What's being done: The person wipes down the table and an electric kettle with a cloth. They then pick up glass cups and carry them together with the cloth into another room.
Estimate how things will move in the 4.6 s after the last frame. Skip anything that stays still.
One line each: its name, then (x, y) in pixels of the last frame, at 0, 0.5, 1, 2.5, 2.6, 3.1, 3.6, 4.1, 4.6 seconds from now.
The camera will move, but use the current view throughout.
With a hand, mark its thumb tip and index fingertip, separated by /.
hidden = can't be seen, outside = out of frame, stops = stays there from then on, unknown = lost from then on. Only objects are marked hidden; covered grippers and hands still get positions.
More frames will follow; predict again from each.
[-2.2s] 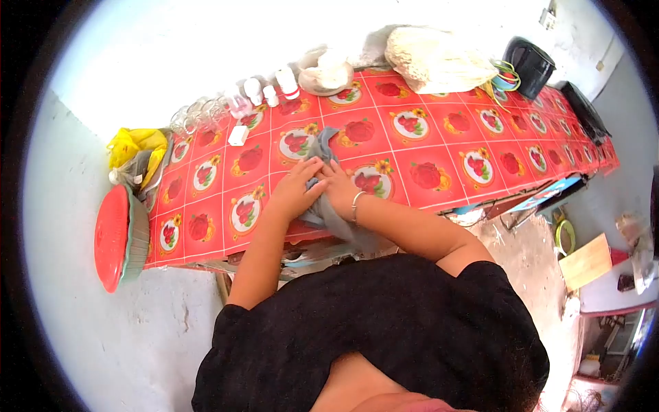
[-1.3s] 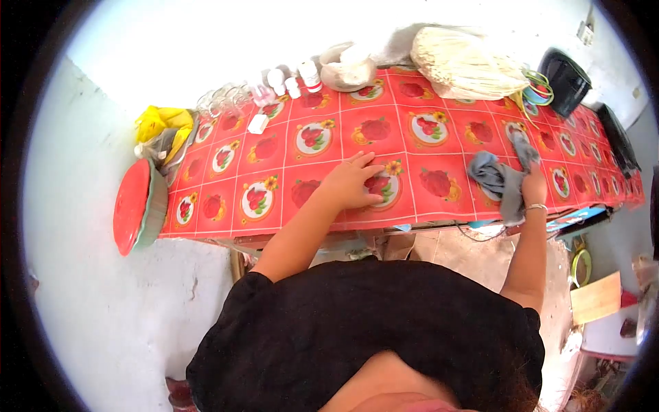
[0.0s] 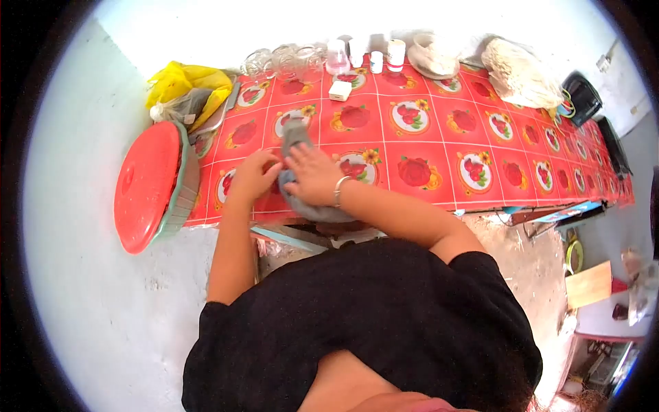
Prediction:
gray cloth: (301, 180) (287, 206) (381, 150) (353, 81) (357, 82) (352, 147) (352, 138) hidden hidden
left hand: (279, 169)/(277, 164) (260, 171)/(259, 164) (364, 136)/(368, 123) (303, 53)/(294, 37) (300, 52)/(293, 36) (341, 169)/(344, 140) (353, 164)/(349, 131) unknown
right hand: (288, 187)/(289, 156) (272, 179)/(275, 175) (407, 109)/(397, 106) (486, 12)/(468, 4) (489, 15)/(473, 6) (381, 152)/(383, 124) (364, 150)/(368, 123) unknown

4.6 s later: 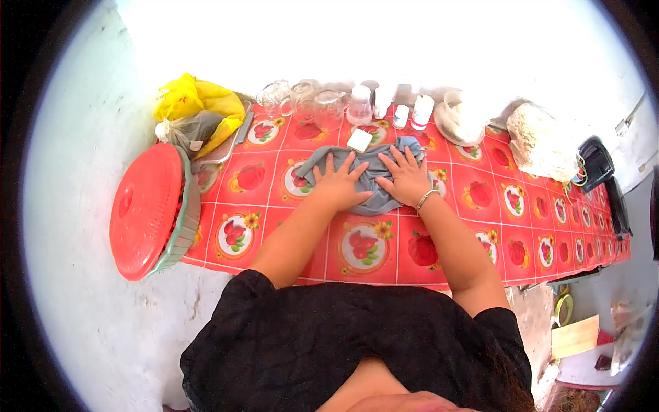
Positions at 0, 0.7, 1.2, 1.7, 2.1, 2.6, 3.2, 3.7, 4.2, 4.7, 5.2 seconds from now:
gray cloth: hidden (361, 187) (347, 210) (307, 224) (280, 226) (276, 223) (288, 219) (288, 207) (289, 196) stops
small white box: (359, 140) (359, 140) (359, 140) (359, 140) (359, 140) (359, 140) (359, 140) (354, 145) (382, 145) stops

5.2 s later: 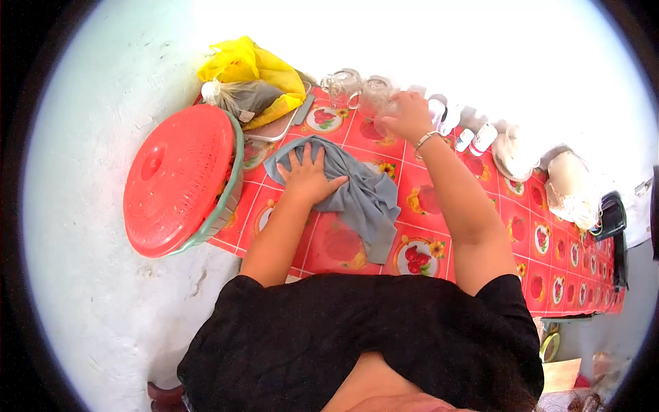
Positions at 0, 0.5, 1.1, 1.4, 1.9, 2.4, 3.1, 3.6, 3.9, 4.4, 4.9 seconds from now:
gray cloth: (345, 191) (346, 190) (346, 189) (346, 188) hidden hidden (348, 181) (353, 184) (363, 195) stops
clear glass mug: (391, 116) (411, 164) (413, 174) (441, 170) (444, 187) (419, 187) (421, 190) (420, 186) (417, 184) (414, 184) (420, 213)
right hand: (386, 119)/(397, 100) (411, 172)/(423, 143) (404, 204)/(410, 158) (420, 200)/(453, 149) (421, 202)/(466, 163) (405, 214)/(427, 164) (403, 213)/(434, 171) (402, 213)/(434, 171) (403, 212)/(434, 171) (404, 213)/(435, 171) (419, 250)/(433, 201)

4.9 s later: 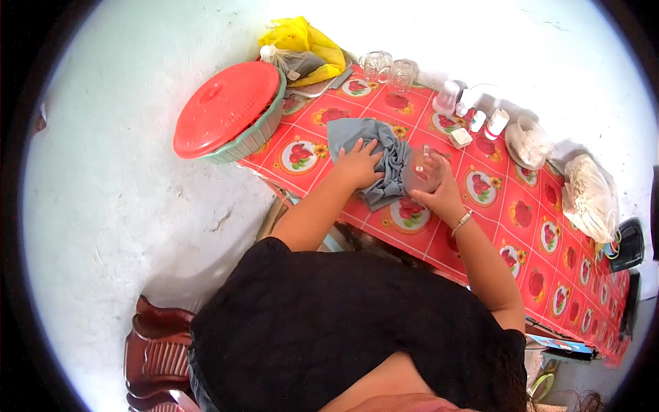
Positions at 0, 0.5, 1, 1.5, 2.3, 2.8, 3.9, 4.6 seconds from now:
gray cloth: (377, 157) (400, 158) (396, 146) (396, 151) stops
clear glass mug: (423, 172) (424, 175) (420, 177) (422, 180) (421, 178) (401, 196) (413, 202) (411, 200)
clear glass mug with red label: (402, 76) (402, 76) (402, 76) (402, 76) (412, 107) (402, 127) (436, 165) (438, 179)
left hand: (381, 177)/(380, 153) (396, 153)/(401, 134) (382, 109)/(386, 100) (391, 80)/(387, 71) (413, 77)/(413, 76) (409, 105)/(417, 102) (405, 81)/(409, 73) (369, 65)/(370, 56)
right hand: (411, 193)/(431, 154) (403, 194)/(433, 162) (398, 192)/(433, 166) (399, 195)/(434, 168) (431, 159)/(430, 150) (413, 163)/(414, 161) (440, 175)/(445, 179) (438, 183)/(444, 179)

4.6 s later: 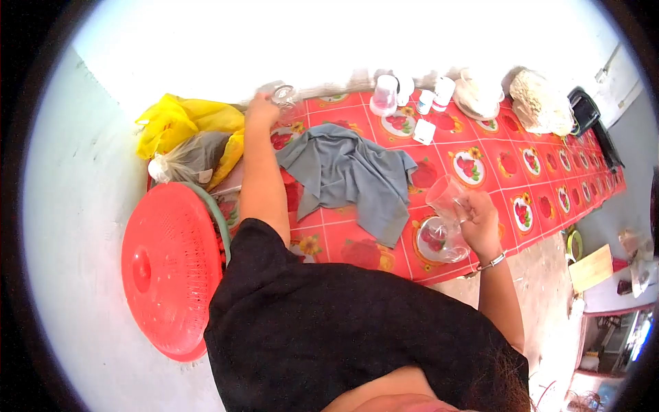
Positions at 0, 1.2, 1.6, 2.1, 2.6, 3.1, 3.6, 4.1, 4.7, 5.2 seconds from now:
gray cloth: (350, 177) (350, 177) (350, 177) (349, 162) (430, 205) (518, 265) (528, 279) (553, 267) (570, 268) (570, 263)
clear glass mug: (443, 238) (452, 253) (468, 272) (554, 352) outside (562, 411) (564, 409) (599, 359) stops
clear glass mug with red label: (448, 198) (420, 211) (436, 233) (584, 301) (584, 388) (589, 390) (585, 393) (612, 350) stops
clear glass mug: (280, 100) (448, 176) (463, 190) (612, 284) (598, 374) hidden outside (606, 374) stops
left hand: (275, 105)/(268, 93) (446, 161)/(454, 157) (466, 183)/(473, 166) (376, 182)/(372, 155) (480, 225)/(474, 215) (549, 287)/(550, 280) (554, 284)/(552, 278) (573, 272)/(571, 266) (587, 275)/(585, 269) (587, 270)/(585, 263)
right hand: (456, 206)/(460, 199) (455, 208)/(455, 205) (464, 231)/(465, 224) (589, 326)/(599, 319) outside (581, 407)/(584, 408) (578, 409)/(579, 411) (608, 362)/(606, 366) stops

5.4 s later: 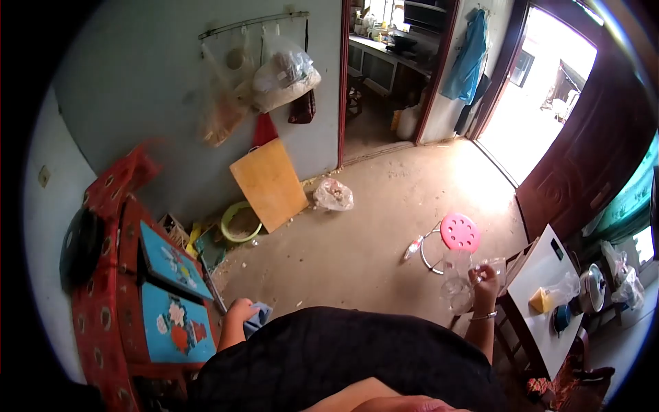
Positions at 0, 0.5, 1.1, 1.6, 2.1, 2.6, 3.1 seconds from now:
gray cloth: (257, 316) (324, 202) (343, 159) (350, 115) (368, 92) (362, 78) (346, 69)
clear glass mug: (457, 295) hidden hidden hidden hidden hidden (408, 89)
left hand: (258, 311)/(250, 308) (321, 205)/(315, 205) (339, 163)/(332, 166) (347, 120)/(341, 122) (364, 96)/(360, 98) (358, 82)/(353, 84) (342, 72)/(339, 74)
right hand: (469, 270)/(475, 270) (447, 307)/(450, 309) (449, 197)/(452, 202) (433, 177)/(435, 180) (434, 149)/(436, 152) (420, 109)/(421, 111) (412, 87)/(412, 89)

